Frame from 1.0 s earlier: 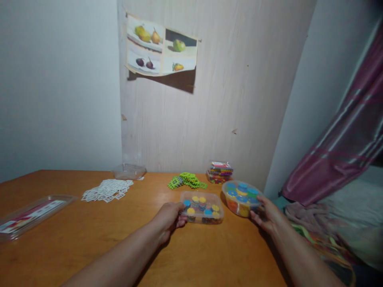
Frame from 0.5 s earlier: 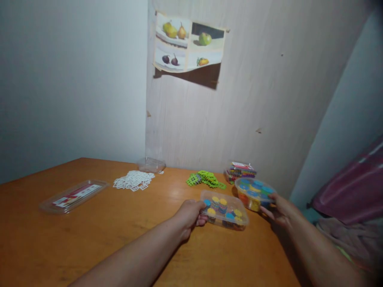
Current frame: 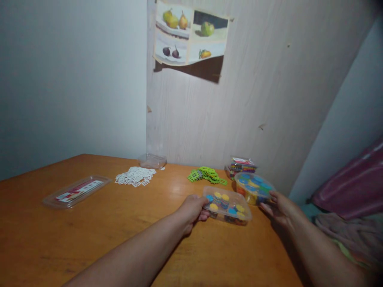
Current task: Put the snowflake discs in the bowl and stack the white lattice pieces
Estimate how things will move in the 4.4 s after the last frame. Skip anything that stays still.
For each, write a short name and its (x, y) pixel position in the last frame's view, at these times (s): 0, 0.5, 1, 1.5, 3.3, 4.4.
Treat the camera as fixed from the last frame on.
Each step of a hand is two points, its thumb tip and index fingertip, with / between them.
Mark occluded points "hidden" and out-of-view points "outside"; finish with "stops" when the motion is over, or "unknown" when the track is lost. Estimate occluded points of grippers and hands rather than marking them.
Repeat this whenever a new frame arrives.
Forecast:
clear rectangular box of yellow and blue discs: (227, 206) (226, 206) (226, 205) (233, 210) (260, 213) (260, 213)
left hand: (210, 201)/(210, 205) (204, 200)/(206, 201) (205, 203)/(205, 202) (213, 208)/(212, 209) (222, 213)/(220, 216) (136, 215)/(130, 220)
right hand: (267, 195)/(267, 193) (251, 205)/(251, 211) (246, 208)/(249, 212) unknown

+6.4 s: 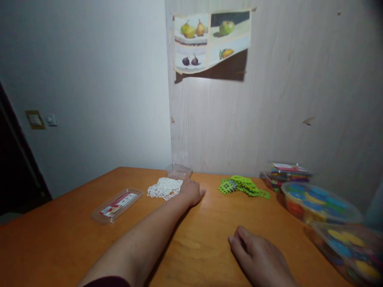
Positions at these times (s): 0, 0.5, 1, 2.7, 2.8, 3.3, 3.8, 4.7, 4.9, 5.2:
pile of white lattice pieces: (165, 188) (165, 188) (171, 189) (173, 227) (175, 231) (175, 245) (176, 247) (168, 272) (173, 267) (173, 267)
white lattice piece: (194, 202) (199, 230) (199, 230) (199, 230) (199, 230) (199, 230) (199, 230) hidden hidden hidden
left hand: (207, 191)/(199, 191) (187, 193)/(183, 195) (183, 186)/(177, 181) (186, 197)/(186, 201) (188, 207)/(189, 207) (166, 203)/(172, 211) (171, 210)/(179, 212) (168, 209)/(182, 209) (164, 204)/(177, 208) (165, 204)/(172, 212)
right hand: (234, 239)/(240, 251) (234, 240)/(241, 253) (234, 241)/(240, 253) (233, 239)/(240, 252) (234, 238)/(240, 251) (235, 236)/(242, 247) (227, 238)/(233, 245) (182, 245)/(176, 232) (191, 224)/(189, 219) (199, 223)/(200, 224)

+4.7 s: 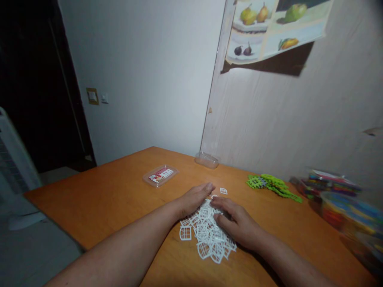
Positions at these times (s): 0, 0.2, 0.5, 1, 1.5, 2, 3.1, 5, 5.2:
white lattice piece: hidden hidden hidden (226, 201) (238, 198) stops
white lattice piece: (224, 191) (224, 191) (224, 191) (224, 191) (224, 191) (224, 191) (231, 189) (239, 199) (238, 198)
left hand: (212, 184)/(217, 188) (207, 179)/(212, 187) (207, 180)/(208, 189) (208, 182)/(208, 191) (207, 181)/(207, 190) stops
right hand: (218, 215)/(211, 205) (226, 202)/(222, 198) (231, 204)/(230, 205) (224, 201)/(227, 209) (237, 198)/(244, 206) (239, 197)/(238, 199) (232, 189)/(237, 194) (242, 194)/(251, 204) (239, 194)/(247, 203)

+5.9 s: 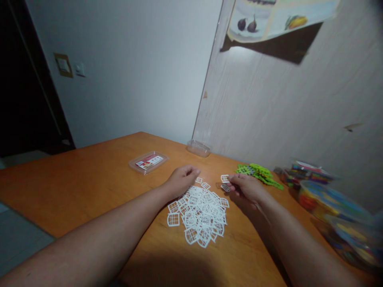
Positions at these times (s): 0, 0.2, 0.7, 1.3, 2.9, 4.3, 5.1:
white lattice piece: (216, 179) (212, 177) (206, 183) (226, 186) hidden hidden hidden
white lattice piece: hidden hidden hidden hidden (209, 186) (225, 187) (225, 187)
left hand: (202, 172)/(197, 180) (208, 178)/(203, 186) (204, 181)/(201, 188) (199, 175)/(195, 181) (210, 186)/(203, 191) (200, 172)/(201, 176) (201, 174)/(201, 171)

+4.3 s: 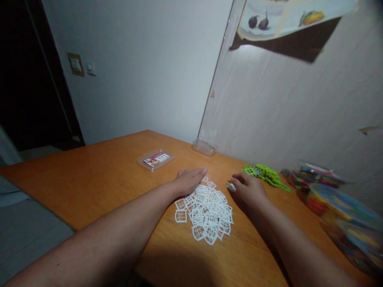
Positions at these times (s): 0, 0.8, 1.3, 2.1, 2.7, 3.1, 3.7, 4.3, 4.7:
white lattice piece: (205, 179) (206, 179) (227, 177) (232, 187) hidden hidden hidden hidden hidden
white lattice piece: hidden hidden hidden hidden (219, 190) (232, 185) stops
left hand: (207, 170)/(206, 174) (207, 172)/(207, 170) (208, 170)/(208, 172) (209, 171)/(208, 178) (210, 172)/(209, 183) (211, 173)/(212, 178) (211, 170)/(214, 173) stops
right hand: (231, 180)/(231, 179) (206, 184)/(209, 182) (228, 175)/(233, 178) (229, 183)/(233, 186) (219, 187)/(224, 190) (235, 180)/(237, 184) (229, 182)/(235, 187) (230, 189)/(235, 190) (231, 195)/(237, 195)

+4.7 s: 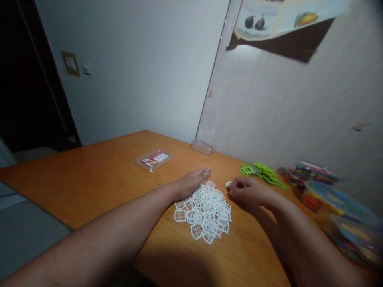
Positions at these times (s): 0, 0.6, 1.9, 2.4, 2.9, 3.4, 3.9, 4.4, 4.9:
white lattice piece: hidden (226, 202) (231, 185) (229, 184) hidden hidden hidden hidden hidden
white lattice piece: hidden hidden hidden (218, 201) (231, 181) (212, 177) (221, 172) (230, 184) hidden
left hand: (208, 170)/(213, 172) (210, 171)/(213, 172) (210, 172)/(214, 177) (210, 171)/(213, 178) (210, 171)/(213, 178) (212, 178)/(209, 184) (211, 175)/(210, 180) (202, 163)/(208, 170) (203, 164)/(210, 170)
right hand: (229, 194)/(235, 194) (224, 211)/(226, 205) (232, 181)/(237, 184) (218, 208)/(225, 204) (235, 180)/(244, 185) (216, 178)/(218, 177) (223, 178)/(223, 176) (232, 186)/(236, 191) (220, 201)/(218, 197)

